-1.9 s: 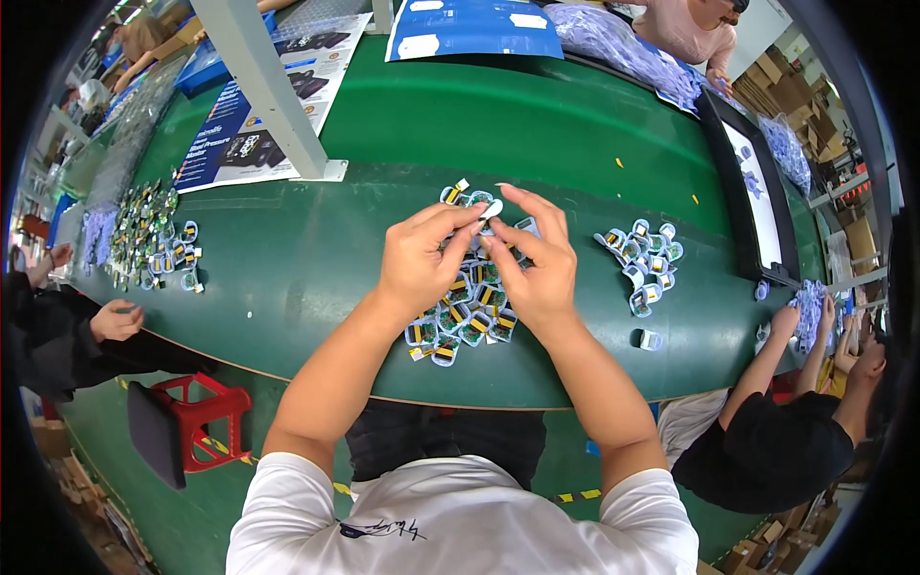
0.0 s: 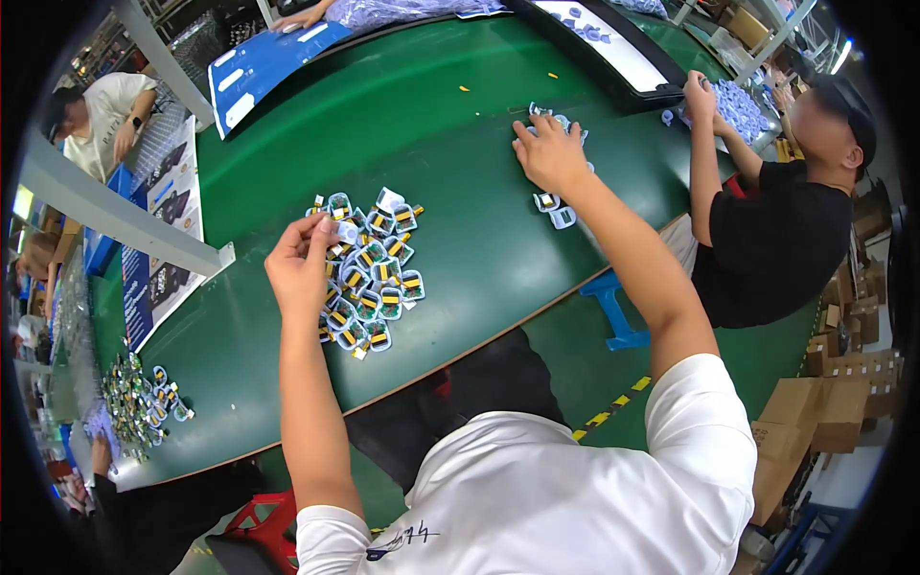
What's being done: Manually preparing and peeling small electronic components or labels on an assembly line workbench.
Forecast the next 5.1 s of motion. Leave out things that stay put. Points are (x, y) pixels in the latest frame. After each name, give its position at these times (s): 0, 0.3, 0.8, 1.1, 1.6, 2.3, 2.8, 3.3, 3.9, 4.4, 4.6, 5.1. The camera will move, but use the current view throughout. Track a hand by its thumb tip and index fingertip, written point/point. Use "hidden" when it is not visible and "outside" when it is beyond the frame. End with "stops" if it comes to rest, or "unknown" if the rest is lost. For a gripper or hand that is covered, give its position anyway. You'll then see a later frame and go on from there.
small lavender electronic casing: (563, 217) (563, 217) (561, 220) (490, 237) (382, 308) (167, 435) (165, 456) (163, 459) stops
bunch of casings with yellow strips: (165, 397) (165, 397) (165, 397) (165, 397) (165, 397) (165, 397) (165, 397) (165, 397) (185, 387) (212, 363) stops
left hand: (324, 221)/(324, 215) (320, 225)/(321, 218) (317, 217)/(320, 210) (381, 230)/(377, 219) (367, 302)/(364, 291) (166, 444)/(164, 443) (165, 461)/(164, 463) (157, 429)/(144, 428) (187, 373)/(168, 366) (161, 391)/(146, 399) (171, 397)/(155, 410) (170, 362)/(151, 351)
right hand: (517, 149)/(520, 129) (565, 160)/(576, 154) (568, 211)/(582, 216) (506, 223)/(518, 219) (395, 287)/(398, 278) (402, 246)/(398, 234) (425, 230)/(425, 221) (436, 228)/(438, 221) (451, 235)/(453, 230) (448, 231)/(446, 228) (448, 230)/(446, 226) (443, 237)/(442, 236)

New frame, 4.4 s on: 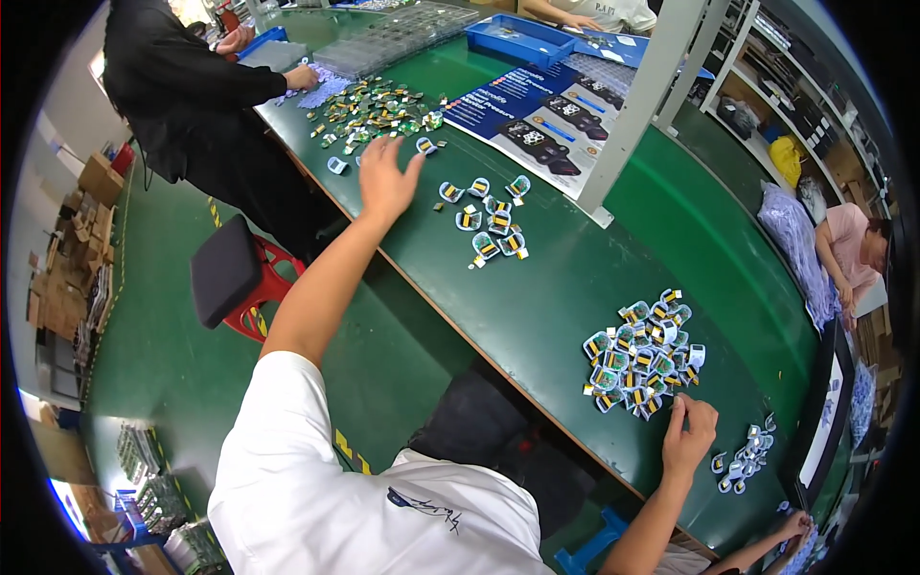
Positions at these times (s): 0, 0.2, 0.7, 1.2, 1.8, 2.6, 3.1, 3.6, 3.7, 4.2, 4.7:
bunch of casings with yellow strips: (489, 218) (489, 218) (489, 218) (505, 246) (609, 322) hidden hidden hidden hidden hidden hidden
small lavender electronic casing: (425, 145) (425, 145) (443, 153) hidden hidden hidden hidden hidden hidden hidden hidden
small lavender electronic casing: hidden hidden hidden (693, 354) (682, 344) (719, 337) (685, 308) (685, 325) (682, 329) stops
left hand: (425, 157)/(405, 138) (418, 169)/(392, 150) (460, 163)/(456, 136) (536, 232)/(547, 210) (646, 304)/(649, 279) (690, 307)/(694, 294) (685, 302)/(692, 310) (677, 321)/(679, 324) (675, 324)/(680, 325) (675, 322)/(692, 319) (676, 322)/(691, 317)
right hand: (680, 402)/(681, 399) (681, 401)/(682, 398) (675, 400)/(676, 399) (684, 393)/(685, 393) (693, 344)/(694, 346) (715, 345)/(719, 346) (684, 330)/(691, 314) (685, 337)/(695, 324) (678, 340)/(691, 323) (694, 342)/(699, 323) (695, 338)/(699, 323)

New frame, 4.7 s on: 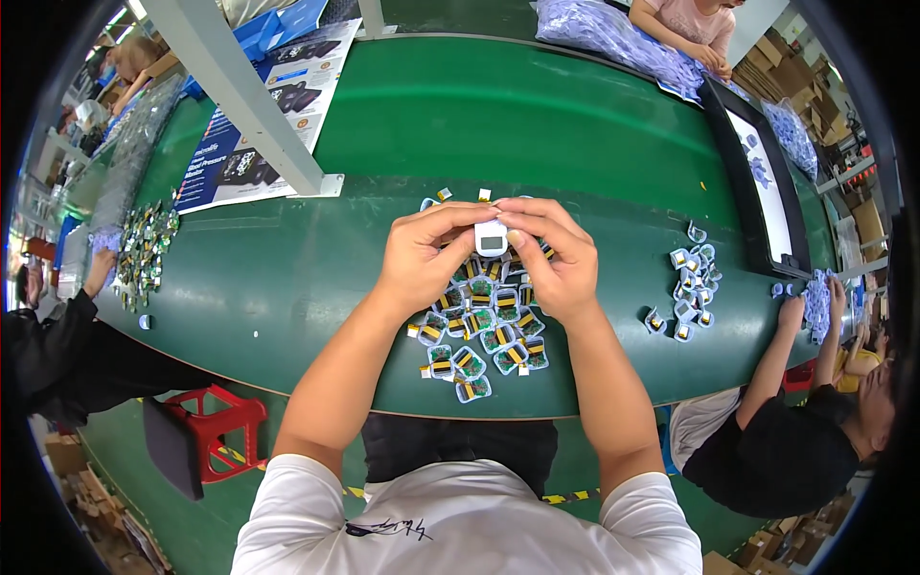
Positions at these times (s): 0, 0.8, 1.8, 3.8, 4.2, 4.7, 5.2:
small lavender electronic casing: (492, 239) (488, 219) (505, 247) (478, 206) (476, 211) (488, 226) (491, 233)
yellow backing strip: hidden hidden (508, 239) (604, 177) stops
left hand: (478, 232)/(491, 214) (478, 222)/(488, 226) (483, 244)/(496, 234) (466, 207)/(473, 198) (464, 213)/(471, 204) (476, 227)/(485, 214) (479, 235)/(486, 221)
right hand: (511, 235)/(501, 217) (500, 242)/(487, 212) (517, 239)/(516, 238) (531, 214)/(527, 191) (508, 237)/(501, 230) stops

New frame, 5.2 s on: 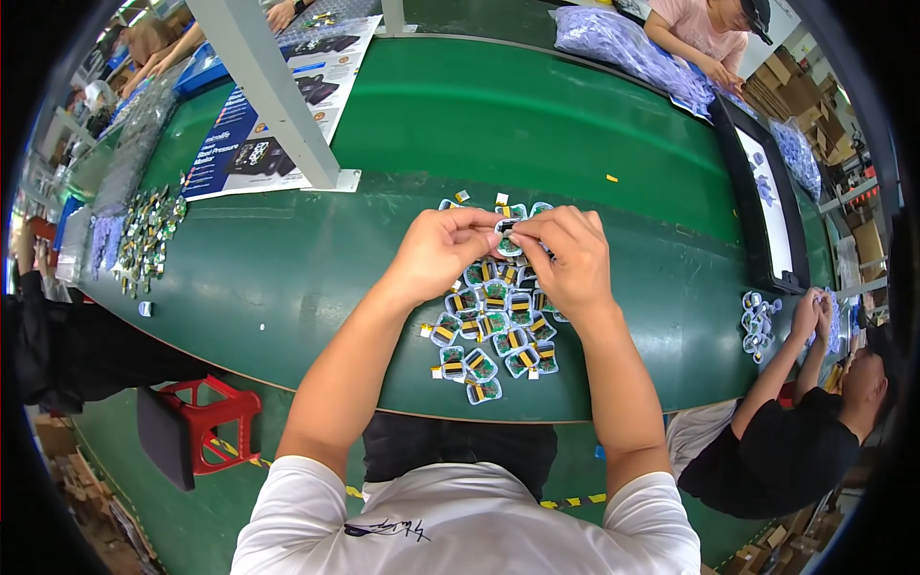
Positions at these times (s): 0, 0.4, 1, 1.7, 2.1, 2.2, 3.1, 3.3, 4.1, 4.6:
small lavender electronic casing: (509, 237) (509, 241) (502, 222) (518, 218) (498, 200) (493, 199) (522, 239) (633, 229) (685, 291) (685, 291)
small lavender electronic casing: hidden hidden hidden hidden hidden hidden hidden (458, 211) (434, 206) (507, 244)
left hand: (496, 239)/(503, 225) (500, 242)/(505, 229) (488, 220)/(497, 204) (499, 231)/(512, 213) (486, 217)/(489, 195) (484, 213)/(485, 193) (502, 230)/(508, 208) (453, 204)/(451, 194) (433, 198)/(425, 188) (501, 244)/(505, 204)
right hand: (522, 236)/(524, 232) (519, 240)/(519, 236) (528, 239)/(527, 222) (517, 235)/(519, 214) (498, 253)/(499, 209) (503, 250)/(500, 206) (534, 230)/(538, 215) (641, 227)/(644, 214) (612, 207)/(621, 190) (526, 246)/(525, 221)

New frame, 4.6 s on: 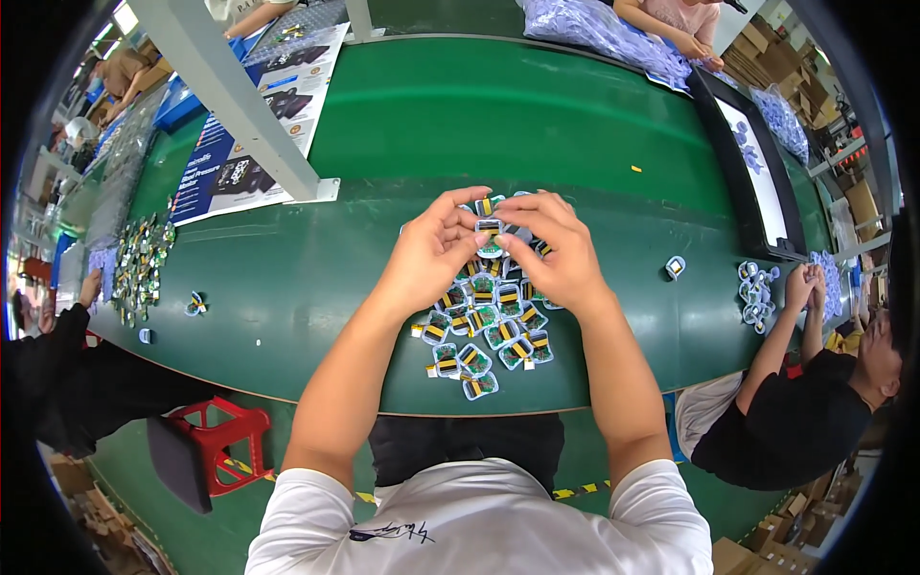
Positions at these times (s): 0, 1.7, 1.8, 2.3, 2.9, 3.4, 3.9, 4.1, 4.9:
small lavender electronic casing: (490, 237) (495, 244) (494, 242) (491, 219) (501, 242) (512, 249) (501, 246) (492, 239) (476, 215)
yellow backing strip: (490, 233) hidden hidden (484, 215) (506, 237) (522, 247) (510, 240) (494, 237) (564, 175)
left hand: (485, 238)/(485, 197) (478, 238)/(490, 218) (479, 236)/(488, 215) (484, 229)/(489, 227) (491, 237)/(497, 243) (487, 246)/(499, 236) (489, 244)/(494, 226) (480, 237)/(485, 217) (467, 215)/(472, 200)
right hand: (510, 237)/(506, 213) (494, 269)/(497, 223) (497, 262)/(499, 220) (499, 246)/(493, 220) (523, 229)/(521, 206) (518, 240)/(518, 234) (510, 239)/(511, 234) (508, 245)/(508, 234) (582, 160)/(573, 137)

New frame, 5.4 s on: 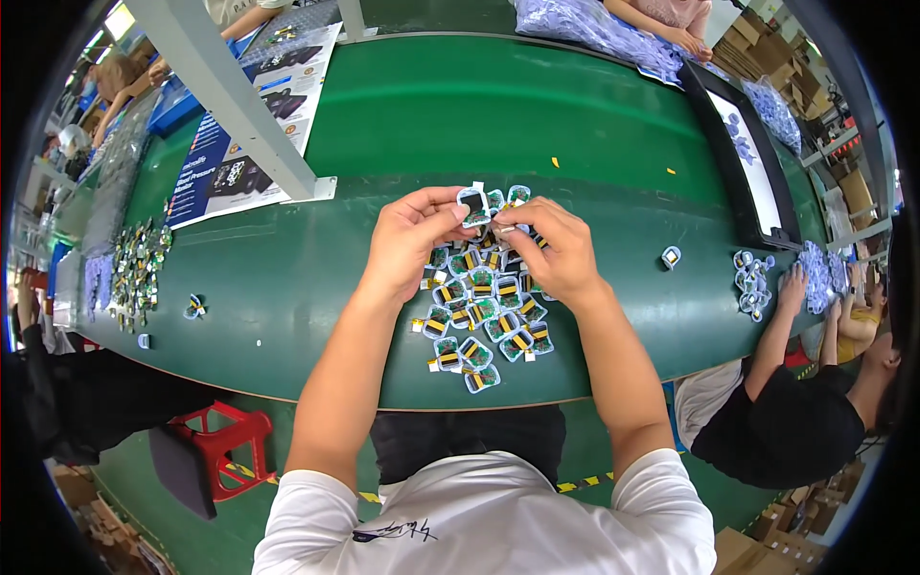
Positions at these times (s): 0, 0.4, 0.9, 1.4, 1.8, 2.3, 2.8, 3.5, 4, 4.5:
small lavender electronic casing: (473, 207) (482, 217) (491, 229) (493, 230) (495, 233) (494, 232) (490, 215) (485, 211) (595, 217) (654, 255)
left hand: (461, 208)/(468, 191) (471, 221)/(479, 203) (479, 230)/(489, 211) (479, 230)/(488, 215) (483, 234)/(491, 216) (481, 235)/(488, 217) (475, 223)/(482, 200) (470, 218)/(473, 194) (426, 187)/(422, 175) (404, 217)/(393, 204)
right hand: (504, 232)/(502, 215) (496, 247)/(488, 233) (504, 232)/(505, 223) (508, 232)/(508, 224) (503, 235)/(503, 227) (510, 230)/(507, 221) (504, 238)/(501, 216) (524, 212)/(512, 191) (601, 215)/(606, 207) (651, 234)/(658, 219)

